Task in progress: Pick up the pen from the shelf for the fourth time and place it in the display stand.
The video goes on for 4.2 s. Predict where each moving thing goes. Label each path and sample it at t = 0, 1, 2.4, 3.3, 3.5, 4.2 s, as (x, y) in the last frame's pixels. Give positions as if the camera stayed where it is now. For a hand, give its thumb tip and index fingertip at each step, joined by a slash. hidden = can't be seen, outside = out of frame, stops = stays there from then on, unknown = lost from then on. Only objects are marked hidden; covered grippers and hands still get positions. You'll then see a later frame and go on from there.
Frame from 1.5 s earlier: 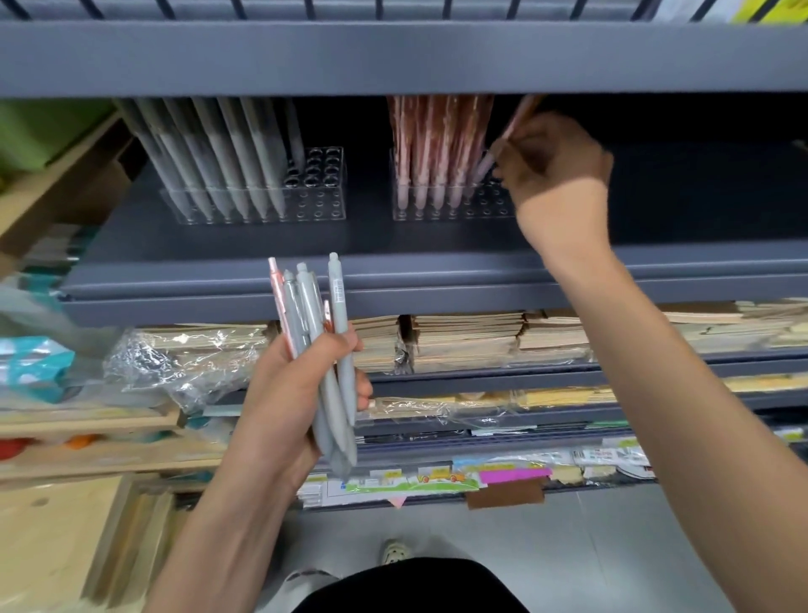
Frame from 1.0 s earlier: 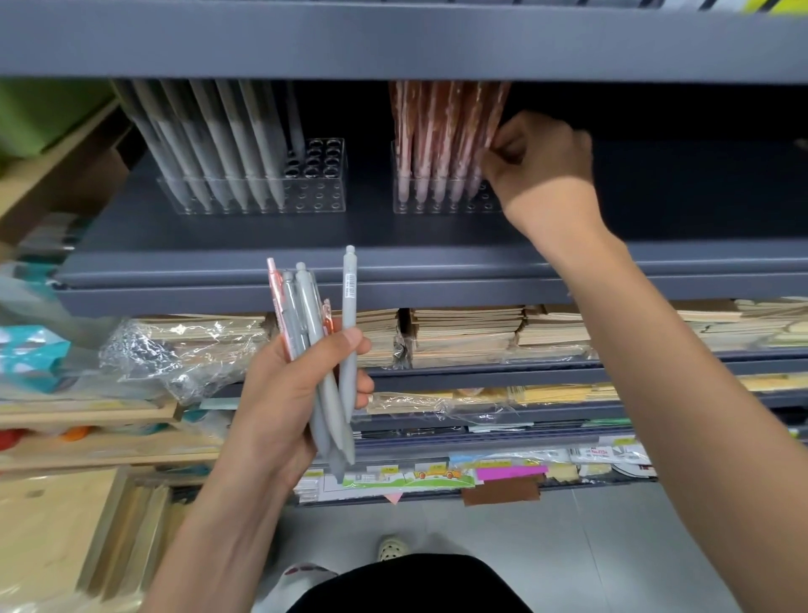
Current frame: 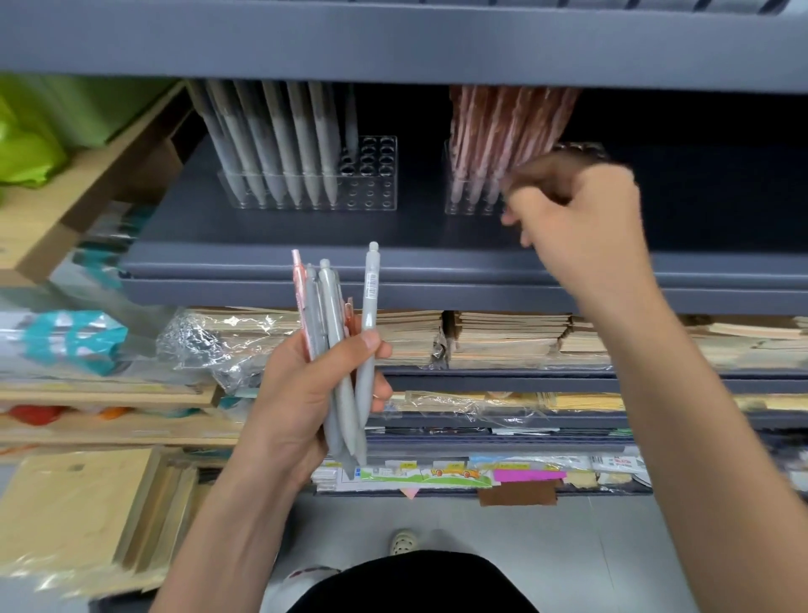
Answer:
bunch of gray and pink pens: (336, 351) (239, 358) (218, 329) (244, 328) (254, 343) (224, 346)
gray pen: (367, 329) (409, 138) hidden hidden hidden hidden
gray pen: hidden (253, 357) (255, 331) (402, 131) (381, 126) (350, 147)
pink pen: (303, 316) (215, 313) (187, 287) (217, 279) (226, 288) (191, 302)
left hand: (380, 340)/(376, 338) (267, 301)/(291, 323) (258, 297)/(264, 316) (244, 254)/(287, 290) (267, 288)/(277, 304) (250, 299)/(253, 325)
right hand: (514, 185)/(502, 196) (403, 150)/(399, 139) (290, 243)/(293, 261) (413, 144)/(408, 136) (398, 129)/(389, 128) (349, 125)/(363, 130)

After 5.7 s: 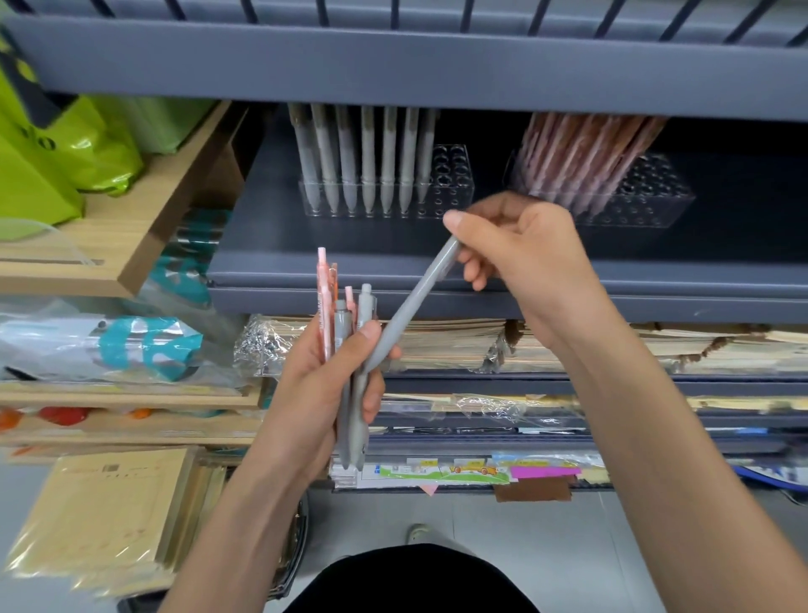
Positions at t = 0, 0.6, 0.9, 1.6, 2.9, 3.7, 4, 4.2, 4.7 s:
bunch of gray and pink pens: (348, 360) (362, 362) (351, 377) (349, 384) (318, 383) (351, 364) (357, 371) (354, 369) (341, 366)
gray pen: (412, 303) (423, 264) (459, 192) (429, 147) (429, 156) stops
gray pen: (362, 369) (375, 367) (364, 381) (365, 387) (352, 391) (539, 160) (489, 108) hidden hidden
pink pen: hidden hidden hidden hidden (331, 352) (357, 342) (365, 366) (372, 369) (364, 363)
pink pen: (326, 316) (329, 321) (319, 332) (311, 348) (290, 342) (333, 319) (347, 304) (336, 318) (312, 325)
left hand: (375, 323)/(374, 327) (385, 320)/(394, 329) (367, 327)/(368, 341) (360, 349)/(357, 357) (363, 361)/(366, 361) (382, 326)/(381, 340) (386, 352)/(374, 343) (382, 338)/(390, 337) (376, 334)/(371, 350)
right hand: (450, 217)/(457, 228) (424, 262)/(429, 258) (454, 198)/(463, 193) (434, 121)/(442, 121) (375, 324)/(376, 331) (503, 187)/(514, 172) (476, 130)/(482, 123) (469, 121)/(469, 90) (480, 140)/(471, 118)

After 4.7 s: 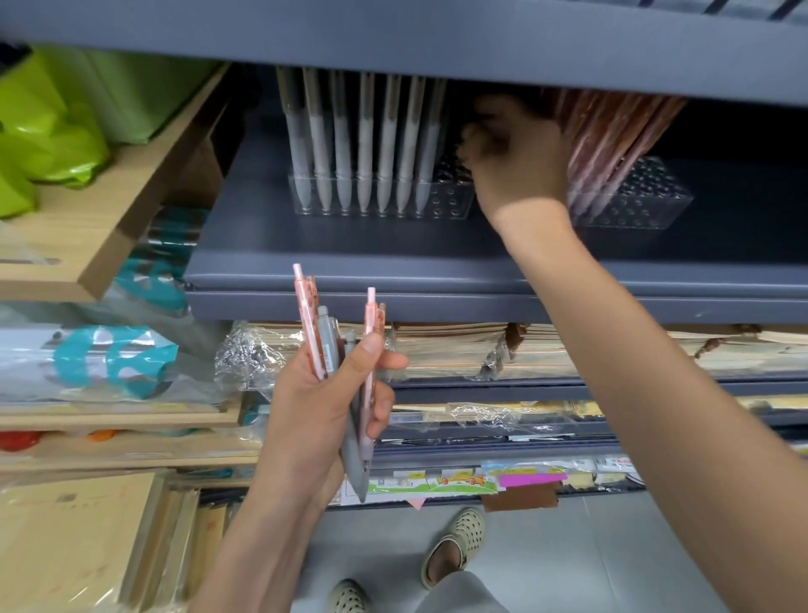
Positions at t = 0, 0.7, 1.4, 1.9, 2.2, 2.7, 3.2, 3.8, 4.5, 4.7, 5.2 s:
bunch of gray and pink pens: (343, 377) (407, 374) (535, 362) (567, 360) (578, 369) (564, 376) (530, 370) (542, 363) (381, 381) (373, 372) (358, 371)
pink pen: (369, 373) (472, 349) (737, 205) (674, 136) (614, 150) (599, 150) hidden hidden hidden hidden hidden
gray pen: hidden hidden hidden (580, 362) (588, 368) (582, 387) (550, 372) (580, 374) (497, 264) (553, 148) (455, 125)
gray pen: hidden hidden hidden (575, 380) (586, 388) (567, 383) (534, 380) (552, 374) (390, 398) (382, 390) (364, 387)
pink pen: (311, 331) (397, 335) (514, 315) (541, 308) (547, 313) (536, 332) (503, 335) (521, 327) (368, 356) (360, 348) (346, 347)
left hand: (381, 340)/(377, 357) (459, 354)/(475, 358) (554, 298)/(557, 331) (570, 318)/(573, 331) (575, 338)/(588, 337) (555, 323)/(595, 337) (542, 335)/(540, 328) (564, 334)/(561, 332) (399, 357)/(415, 354) (380, 351)/(412, 352) (360, 368)/(386, 375)
right hand: (482, 136)/(472, 113) (509, 283)/(504, 293) (707, 220)/(696, 211) (695, 145)/(675, 152) (636, 128)/(627, 106) (614, 134)/(609, 108) (697, 188)/(687, 180) (599, 326)/(595, 321) (473, 298)/(469, 277) (523, 179)/(530, 164) (465, 125)/(469, 105)

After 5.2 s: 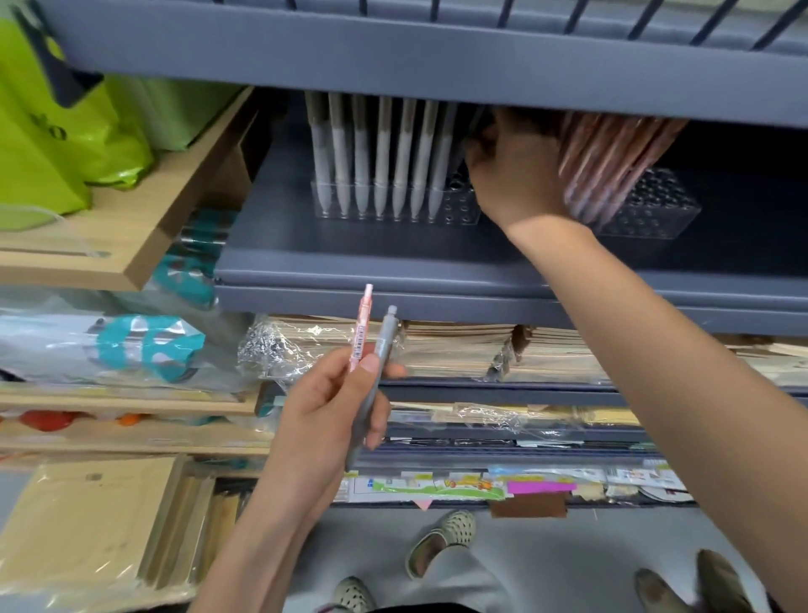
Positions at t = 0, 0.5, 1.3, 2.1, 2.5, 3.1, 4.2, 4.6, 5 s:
bunch of gray and pink pens: (369, 364) (352, 360) hidden hidden hidden hidden hidden hidden hidden
gray pen: (374, 379) (360, 375) (460, 305) (474, 145) (461, 147) hidden hidden hidden hidden
pink pen: (359, 341) (341, 339) (393, 331) (391, 347) (390, 348) (407, 340) (655, 151) (638, 157) (623, 163)
left hand: (371, 361)/(394, 369) (348, 358)/(372, 377) (415, 353)/(439, 367) (391, 347)/(419, 353) (387, 351)/(416, 354) (405, 361)/(422, 366) (582, 286)/(561, 261) stops
right hand: (478, 136)/(482, 118) (475, 137)/(481, 111) (467, 301)/(461, 286) (477, 130)/(485, 136) (459, 132)/(472, 129) (478, 226)/(469, 232) (752, 147)/(728, 152) unknown

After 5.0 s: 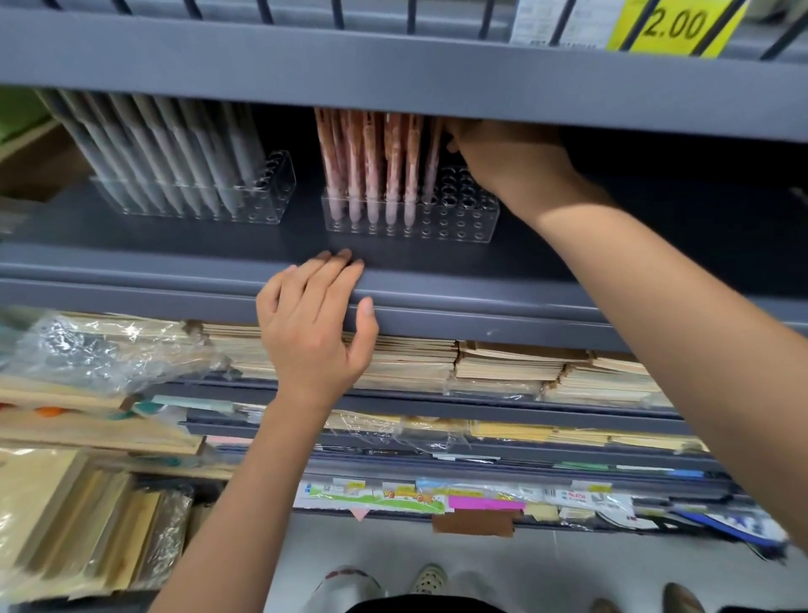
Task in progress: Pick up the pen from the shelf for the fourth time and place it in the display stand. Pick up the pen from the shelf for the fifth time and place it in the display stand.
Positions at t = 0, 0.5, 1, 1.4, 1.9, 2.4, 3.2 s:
left hand: (358, 287)/(354, 258) (357, 296)/(362, 268) (291, 485)/(307, 493) outside outside outside outside

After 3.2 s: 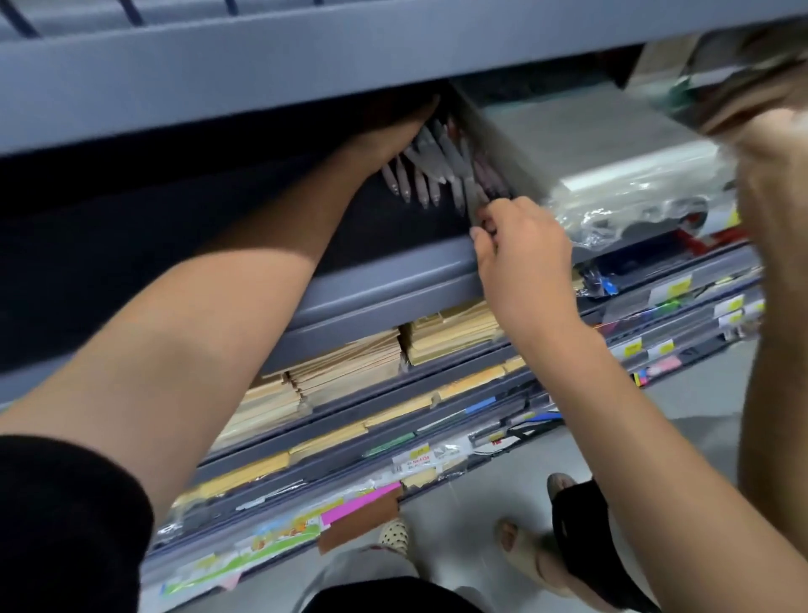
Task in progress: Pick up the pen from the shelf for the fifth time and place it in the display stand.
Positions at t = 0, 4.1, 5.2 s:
bunch of loose pens: (423, 164) (423, 164) (403, 177)
small bunch of loose pens: (477, 183) (462, 160) (467, 161)
left hand: (437, 95)/(420, 97) (437, 110)/(423, 116) (454, 144)/(405, 168)
right hand: (483, 220)/(487, 223) (481, 200)/(473, 181) (485, 190)/(480, 192)

